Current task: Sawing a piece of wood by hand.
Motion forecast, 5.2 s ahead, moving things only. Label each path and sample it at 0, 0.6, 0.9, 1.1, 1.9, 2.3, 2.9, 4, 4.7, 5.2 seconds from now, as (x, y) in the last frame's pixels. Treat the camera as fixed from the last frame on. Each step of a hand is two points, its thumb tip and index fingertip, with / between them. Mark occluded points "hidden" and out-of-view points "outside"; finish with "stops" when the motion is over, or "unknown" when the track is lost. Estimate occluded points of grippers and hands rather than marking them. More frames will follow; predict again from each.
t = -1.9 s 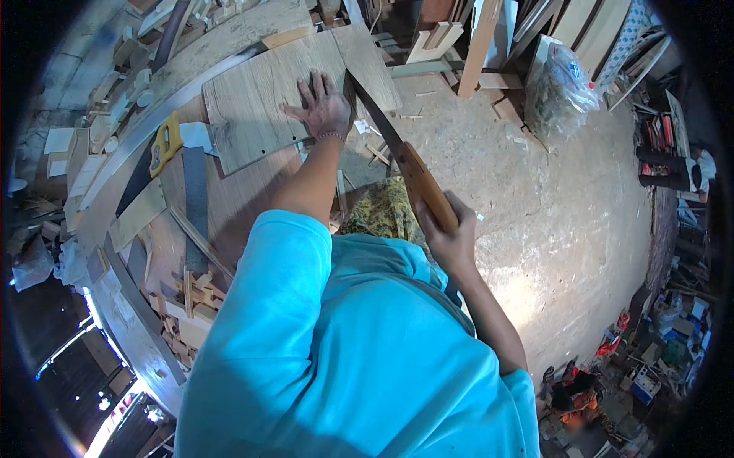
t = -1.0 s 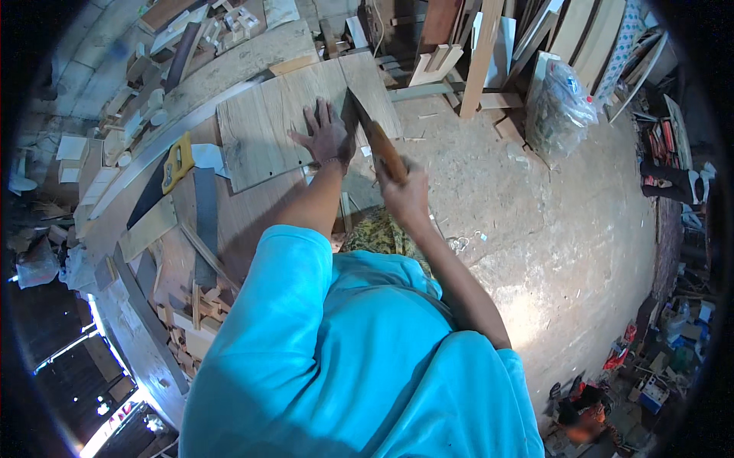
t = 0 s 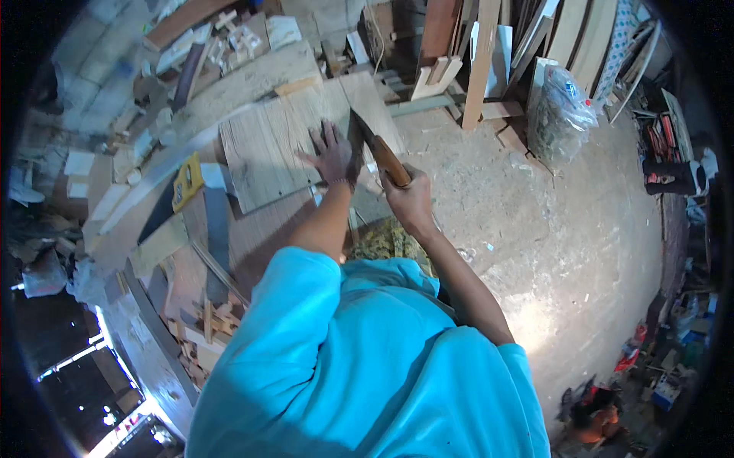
hand saw with straight wooden handle: (377, 142) (362, 164) (350, 154) (351, 152) (353, 156) (352, 156) (354, 153) (377, 180) (389, 204) (369, 166)
left hand: (339, 142)/(331, 124) (323, 150)/(310, 135) (318, 151)/(303, 136) (322, 150)/(305, 133) (326, 156)/(310, 135) (316, 153)/(309, 135) (323, 154)/(311, 132) (326, 145)/(320, 128) (326, 146)/(316, 126) (332, 140)/(321, 124)
right hand: (388, 177)/(395, 178) (364, 205)/(372, 200) (353, 196)/(360, 191) (351, 193)/(360, 187) (349, 210)/(364, 197) (352, 205)/(366, 195) (350, 192)/(364, 192) (388, 225)/(397, 223) (393, 251)/(403, 244) (379, 200)/(386, 202)

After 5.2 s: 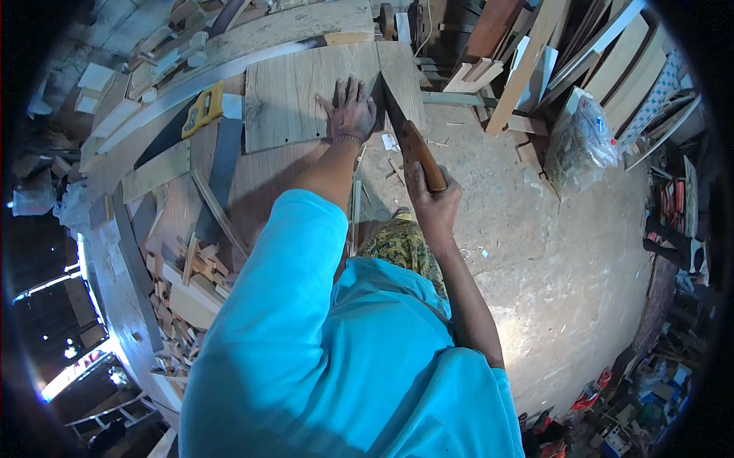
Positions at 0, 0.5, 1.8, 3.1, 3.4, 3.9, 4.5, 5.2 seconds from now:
hand saw with straight wooden handle: (408, 129) (401, 126) (398, 125) (393, 106) (417, 159) (404, 126) (398, 110) (397, 107)
right hand: (411, 165)/(416, 171) (402, 179)/(410, 184) (400, 169)/(409, 176) (400, 139)/(410, 151) (417, 213)/(426, 212) (409, 175)/(417, 182) (400, 150)/(411, 158) (399, 139)/(409, 142)

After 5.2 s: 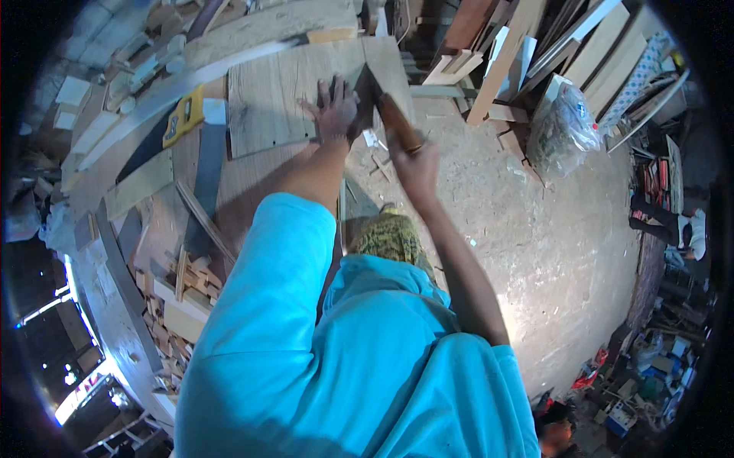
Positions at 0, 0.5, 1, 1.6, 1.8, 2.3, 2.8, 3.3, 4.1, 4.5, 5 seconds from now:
hand saw with straight wooden handle: (385, 103) (391, 114) (397, 130) (413, 152) (386, 105) (396, 128) (412, 171) (397, 135) (409, 169) (388, 102) (390, 103)
right hand: (389, 135)/(399, 138) (396, 154)/(406, 160) (402, 181)/(411, 187) (417, 196)/(424, 202) (388, 142)/(397, 148) (399, 171)/(408, 170) (413, 219)/(420, 219) (396, 185)/(404, 188) (411, 216)/(416, 217) (388, 144)/(396, 147) (394, 144)/(400, 148)

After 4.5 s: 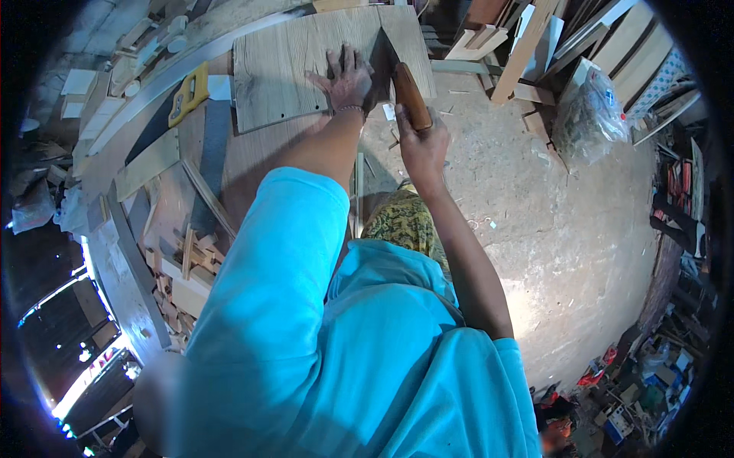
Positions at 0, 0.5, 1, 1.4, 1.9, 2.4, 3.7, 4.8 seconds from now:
hand saw with straight wooden handle: (401, 72) (404, 73) (420, 129) (405, 74) (400, 66) (401, 66) (408, 70) (441, 154)
right hand: (401, 118)/(410, 122) (408, 119)/(415, 123) (422, 173)/(427, 176) (404, 115)/(412, 118) (398, 107)/(408, 112) (393, 102)/(405, 107) (403, 108)/(413, 123) (438, 202)/(440, 208)

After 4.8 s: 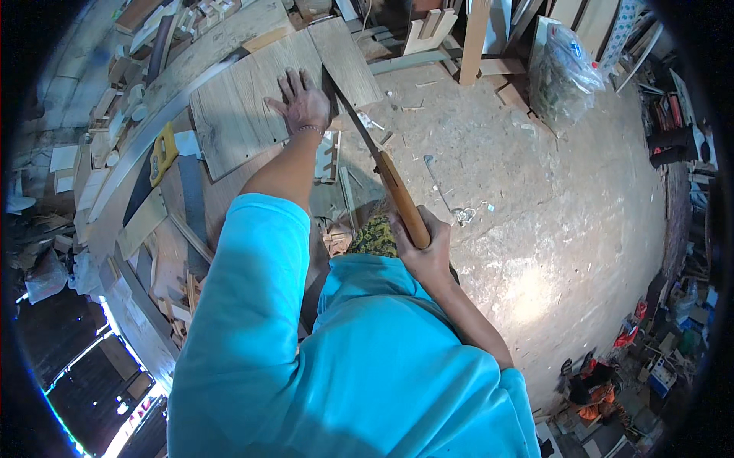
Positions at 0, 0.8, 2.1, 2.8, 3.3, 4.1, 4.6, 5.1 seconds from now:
hand saw with straight wooden handle: (383, 159) (359, 117) (346, 96) (355, 105) (351, 97) (351, 103) (356, 101) (358, 102)
right hand: (389, 208)/(396, 212) (369, 172)/(377, 178) (357, 139)/(366, 145) (364, 157)/(372, 159) (364, 142)/(372, 148) (359, 157)/(368, 158) (365, 148)/(371, 153) (372, 147)/(380, 151)

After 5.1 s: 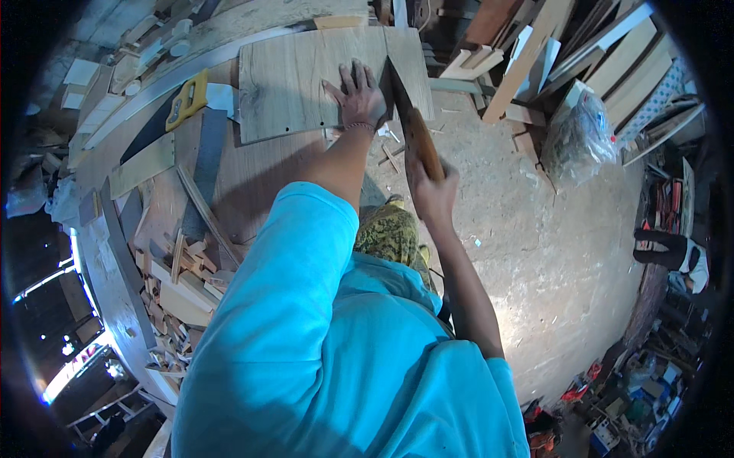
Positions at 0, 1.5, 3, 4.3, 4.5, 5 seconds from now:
hand saw with straight wooden handle: (414, 116) (409, 100) (423, 151) (430, 154) (426, 142) (423, 158)
left hand: (370, 89)/(363, 67) (370, 87)/(365, 69) (352, 86)/(350, 74) (361, 89)/(357, 73) stops
right hand: (415, 163)/(419, 168) (411, 137)/(415, 141) (416, 216)/(435, 201) (428, 194)/(446, 180) (431, 188)/(446, 178) (428, 211)/(445, 197)

